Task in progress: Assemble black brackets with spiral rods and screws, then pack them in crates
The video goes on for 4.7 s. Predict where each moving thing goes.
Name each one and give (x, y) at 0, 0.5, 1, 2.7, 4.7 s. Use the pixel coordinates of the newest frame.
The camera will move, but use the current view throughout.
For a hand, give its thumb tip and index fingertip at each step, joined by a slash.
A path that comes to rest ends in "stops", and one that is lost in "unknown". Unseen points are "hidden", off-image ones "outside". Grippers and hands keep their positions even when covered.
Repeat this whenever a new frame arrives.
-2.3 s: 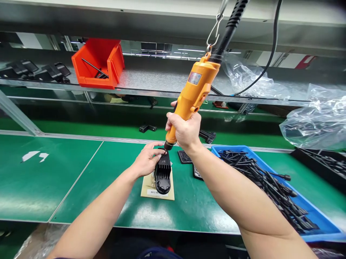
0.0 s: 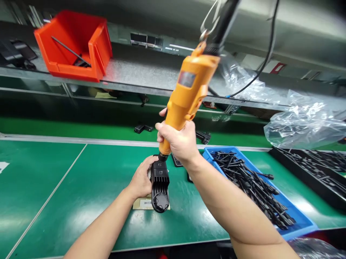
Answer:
orange electric screwdriver: (185, 97) (185, 109) (191, 103) (189, 98) (219, 107)
black plastic bracket: (159, 184) (160, 185) (160, 183) (160, 185) (123, 167)
left hand: (163, 186)/(159, 160) (164, 186)/(159, 158) (163, 185)/(159, 158) (163, 185)/(159, 159) (123, 166)/(128, 143)
right hand: (157, 123)/(162, 116) (196, 104)/(165, 112) (158, 123)/(164, 119) (154, 122)/(160, 124) (194, 148)/(197, 133)

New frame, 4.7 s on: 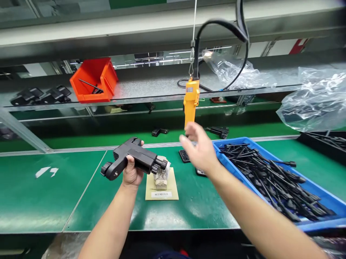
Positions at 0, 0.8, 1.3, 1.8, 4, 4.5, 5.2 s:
black plastic bracket: (130, 157) (147, 172) (195, 147) (180, 129) hidden (188, 131) (188, 131)
black plastic bracket: (159, 132) (159, 132) (159, 132) (159, 132) hidden (225, 231) (199, 233)
left hand: (128, 154)/(134, 141) (150, 178)/(140, 151) (141, 156)/(136, 152) (141, 162)/(137, 159) unknown
right hand: (181, 136)/(184, 125) (175, 171)/(172, 175) (213, 148)/(214, 153) (172, 135)/(175, 133) outside unknown

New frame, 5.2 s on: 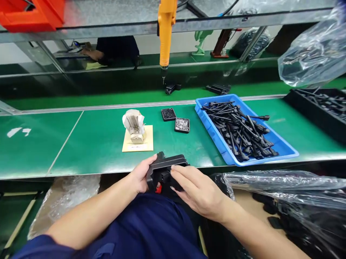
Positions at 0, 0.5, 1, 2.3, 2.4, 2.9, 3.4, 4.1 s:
black plastic bracket: (165, 170) (162, 170) (151, 158) (127, 150) (128, 150) (135, 153) (132, 153) (128, 152)
small black clamp piece: (169, 180) (162, 175) hidden (124, 160) (125, 160) (126, 163) (124, 164) (122, 162)
black spiral rod with knob: hidden hidden hidden (167, 134) (167, 134) (156, 142) (150, 142) (145, 141)
right hand: (179, 186)/(169, 174) (163, 174)/(156, 152) (159, 159)/(162, 147) (184, 122)/(183, 128) (181, 124)/(180, 130) (163, 138)/(162, 140) (158, 136)/(157, 131) (153, 139)/(155, 134)

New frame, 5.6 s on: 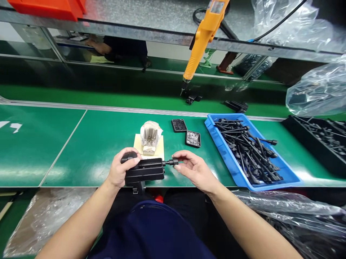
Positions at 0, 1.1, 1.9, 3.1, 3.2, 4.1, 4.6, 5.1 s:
black plastic bracket: (143, 170) (143, 173) (142, 173) (135, 172) (132, 169) (151, 154) (149, 138) (149, 139)
black spiral rod with knob: (167, 163) (165, 166) (164, 167) (154, 152) (148, 148) hidden hidden hidden
left hand: (140, 158)/(137, 154) (136, 167)/(137, 158) (136, 169)/(134, 163) (129, 158)/(124, 156) (128, 156)/(121, 155) (156, 131)/(151, 128) (157, 114)/(159, 121) (157, 113)/(159, 121)
right hand: (174, 163)/(173, 158) (173, 168)/(171, 164) (169, 168)/(166, 164) (164, 167)/(164, 155) (146, 188)/(146, 172) (155, 149)/(148, 162) (191, 136)/(189, 134) (195, 138)/(196, 141)

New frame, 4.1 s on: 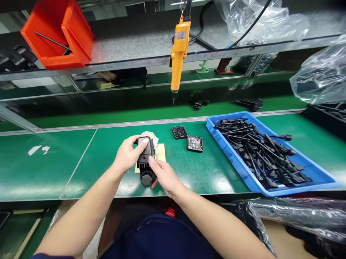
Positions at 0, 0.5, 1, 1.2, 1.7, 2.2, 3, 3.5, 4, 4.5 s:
black plastic bracket: (146, 161) (145, 147) (146, 148) (146, 148) (148, 148) stops
left hand: (148, 140)/(146, 138) (150, 125)/(153, 131) (149, 125)/(153, 131) (149, 125)/(153, 131) (147, 122)/(151, 131) (147, 122)/(151, 131) (147, 123)/(152, 131) (147, 123)/(151, 131) (147, 122)/(150, 133) (147, 123)/(153, 132)
right hand: (148, 156)/(145, 170) (190, 142)/(189, 140) (196, 143)/(198, 146) (197, 141)/(199, 145) (152, 128)/(154, 133) (165, 122)/(163, 121) (180, 128)/(181, 130) (145, 127)/(146, 130) (146, 132)/(144, 135) (169, 75)/(180, 68)

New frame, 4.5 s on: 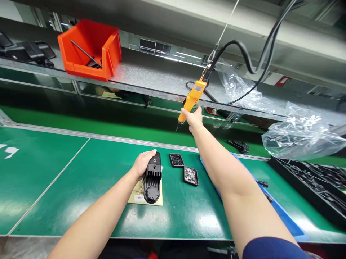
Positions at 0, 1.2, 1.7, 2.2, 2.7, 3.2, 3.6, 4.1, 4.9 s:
orange electric screwdriver: (191, 101) (209, 110) (205, 109) (203, 109) (186, 101) (178, 101) (178, 104) (178, 105) (177, 100)
right hand: (181, 109)/(190, 106) (185, 112)/(183, 110) (180, 113)/(181, 111) (179, 113)/(180, 111) (161, 119)/(165, 115) (154, 120)/(156, 113) (171, 112)/(162, 113) (171, 106)/(160, 112) (187, 94)/(160, 103)

